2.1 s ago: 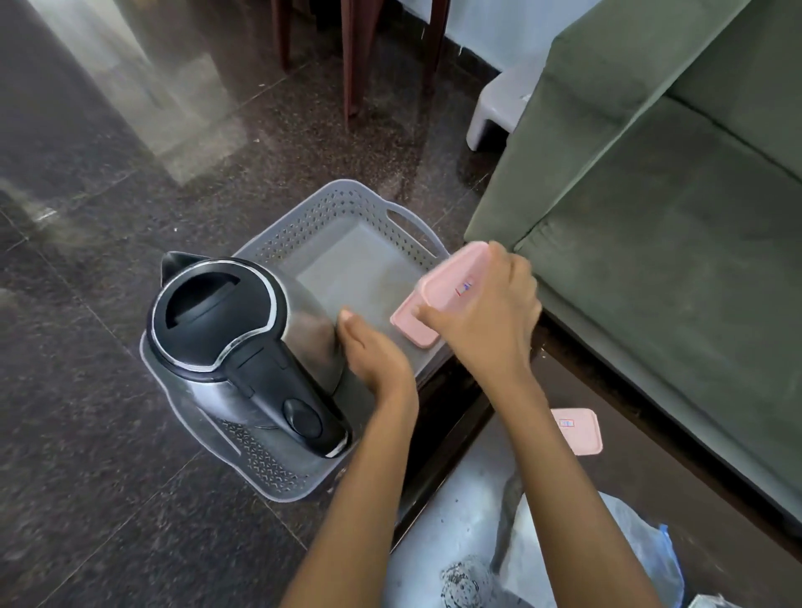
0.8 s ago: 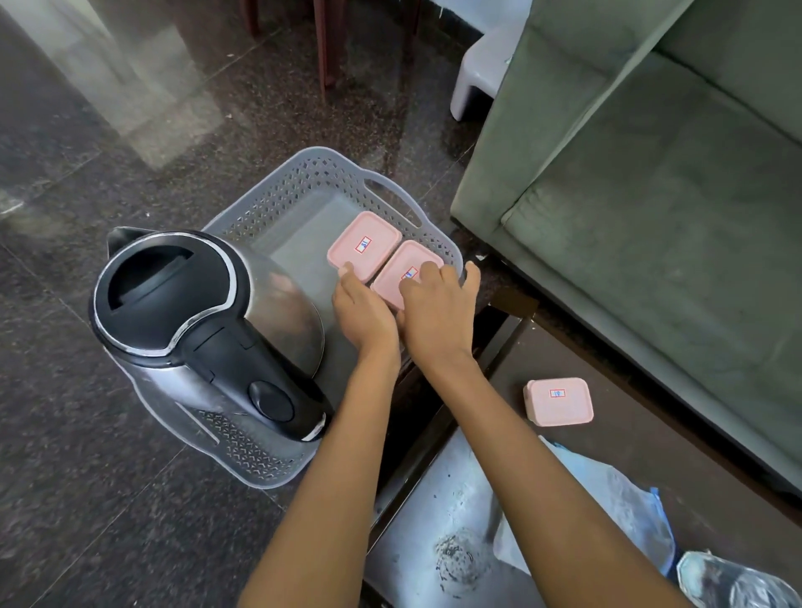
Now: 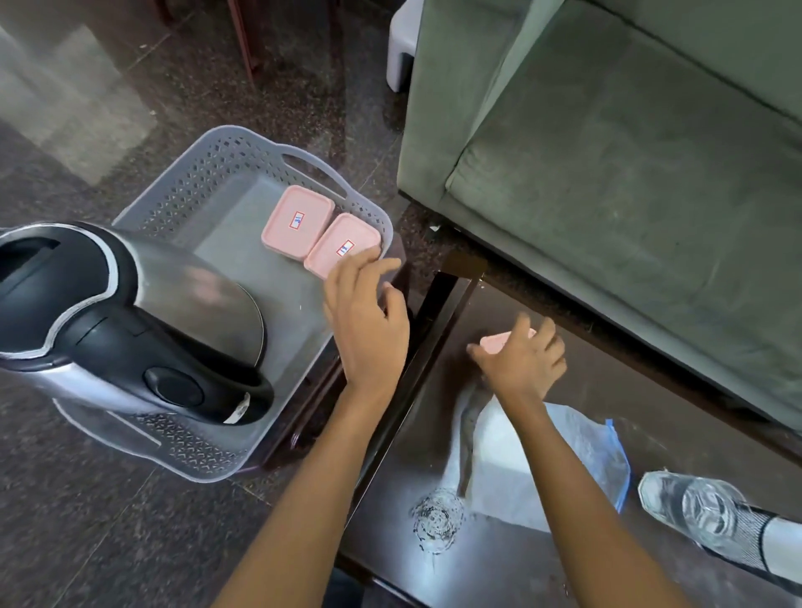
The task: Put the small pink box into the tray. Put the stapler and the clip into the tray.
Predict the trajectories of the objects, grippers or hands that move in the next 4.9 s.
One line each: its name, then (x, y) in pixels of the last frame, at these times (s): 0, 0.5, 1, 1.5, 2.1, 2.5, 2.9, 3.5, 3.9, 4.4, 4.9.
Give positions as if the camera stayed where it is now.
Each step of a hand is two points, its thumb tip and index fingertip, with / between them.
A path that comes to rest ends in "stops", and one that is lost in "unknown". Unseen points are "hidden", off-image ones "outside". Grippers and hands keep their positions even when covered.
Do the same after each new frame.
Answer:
small pink box: (506, 342) (485, 252) (202, 174) (227, 194) (234, 195) (233, 211) (246, 212) (258, 202) stops
left hand: (386, 286)/(397, 260) (317, 275)/(305, 238) (245, 273)/(252, 274) (247, 247)/(261, 243) (265, 249)/(255, 244) (255, 265)/(248, 261) (247, 247)/(252, 247) (553, 392)/(578, 378) (664, 540)/(710, 558) outside outside
right hand: (473, 348)/(520, 322) (452, 265)/(514, 220) (198, 217)/(216, 152) (228, 239)/(253, 188) (347, 252)/(340, 248) (252, 213)/(212, 182) (264, 212)/(222, 174) (606, 410)/(580, 378) outside/(730, 581) outside outside

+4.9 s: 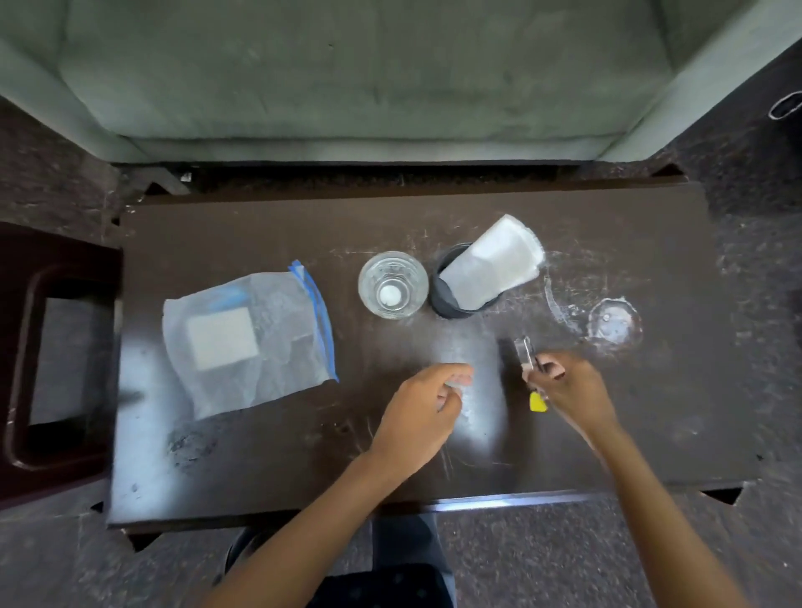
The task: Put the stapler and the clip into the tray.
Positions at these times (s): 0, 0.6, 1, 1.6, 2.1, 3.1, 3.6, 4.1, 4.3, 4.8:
silver and yellow stapler: (531, 374) (254, 381) (217, 360) (179, 355) outside outside stops
small blue stapler clip: (227, 298) (227, 298) (222, 293) (220, 291) outside outside outside outside outside outside
left hand: (452, 395)/(474, 370) (238, 369)/(250, 362) (194, 348)/(210, 346) (150, 347)/(169, 341) outside outside outside outside outside outside
right hand: (526, 374)/(531, 379) (266, 301)/(262, 312) (253, 286)/(240, 282) (220, 295)/(221, 277) outside outside outside outside outside outside

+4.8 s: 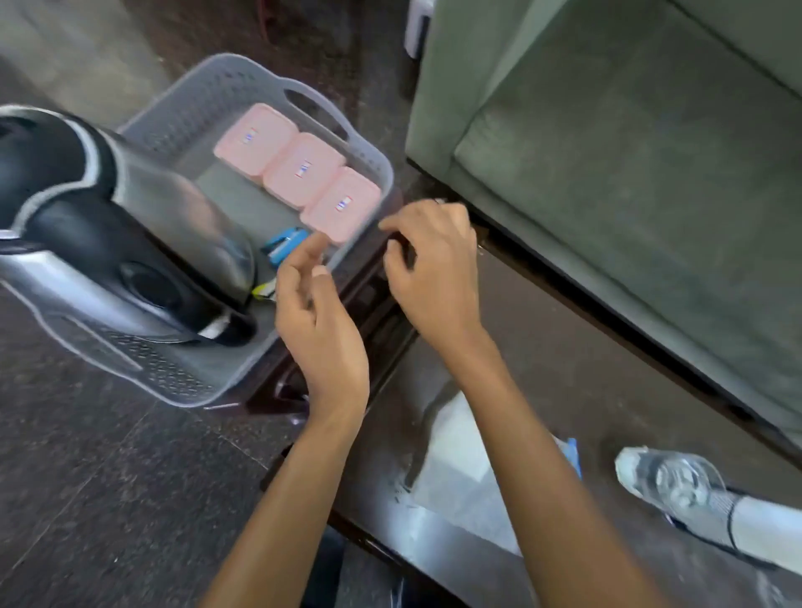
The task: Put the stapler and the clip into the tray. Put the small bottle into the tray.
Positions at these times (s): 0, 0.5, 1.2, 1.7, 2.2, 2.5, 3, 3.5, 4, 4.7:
small purple-capped bottle: (578, 578) (578, 578) (578, 578) (640, 594) outside outside (723, 591) (568, 450) (324, 96) (234, 111)
small cream-capped bottle: hidden hidden hidden hidden (782, 528) (778, 566) outside (686, 504) (371, 76) (257, 70)
left hand: (314, 272)/(320, 238) (570, 494)/(603, 502) (592, 579)/(625, 574) outside/(676, 595) outside outside outside/(780, 606) (592, 470)/(598, 440) (270, 184)/(230, 141) (228, 183)/(211, 171)
right hand: (397, 243)/(384, 232) (628, 563)/(610, 547) outside/(619, 578) (654, 593)/(666, 599) (791, 581)/outside (741, 511)/(743, 488) outside (597, 472)/(607, 456) (326, 86)/(333, 85) (222, 95)/(236, 94)

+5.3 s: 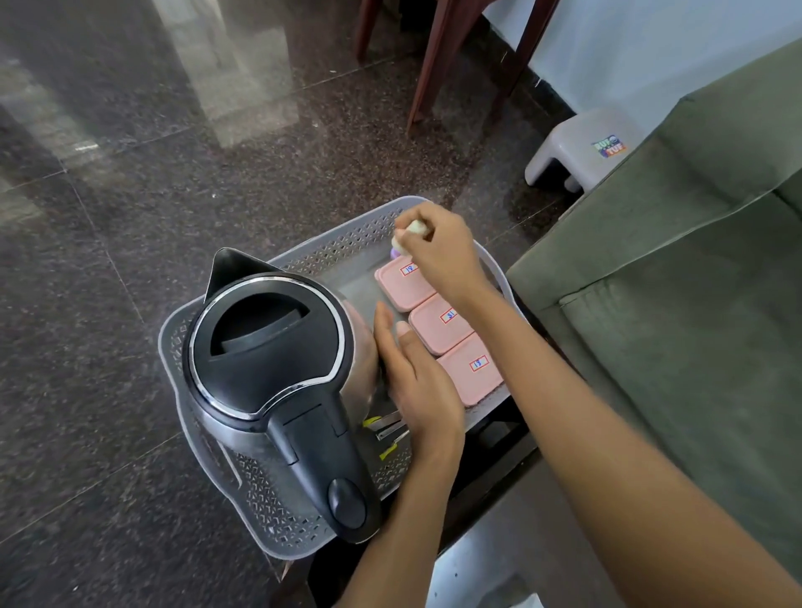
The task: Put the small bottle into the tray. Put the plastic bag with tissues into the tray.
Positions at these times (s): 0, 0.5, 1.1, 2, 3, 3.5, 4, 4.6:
small cream-capped bottle: (411, 233) (367, 259) (381, 259) stops
plastic zip bag with tissues: outside outside outside outside outside outside (568, 380) (359, 276)
left hand: (398, 326)/(378, 301) (388, 321)/(372, 300) (529, 385)/(548, 354) outside outside outside/(621, 600) (446, 408)/(446, 373) (391, 374)/(390, 354)
right hand: (403, 238)/(390, 234) (372, 245)/(367, 240) (575, 347)/(563, 339) outside outside outside (588, 395)/(598, 382) (400, 300)/(387, 282)

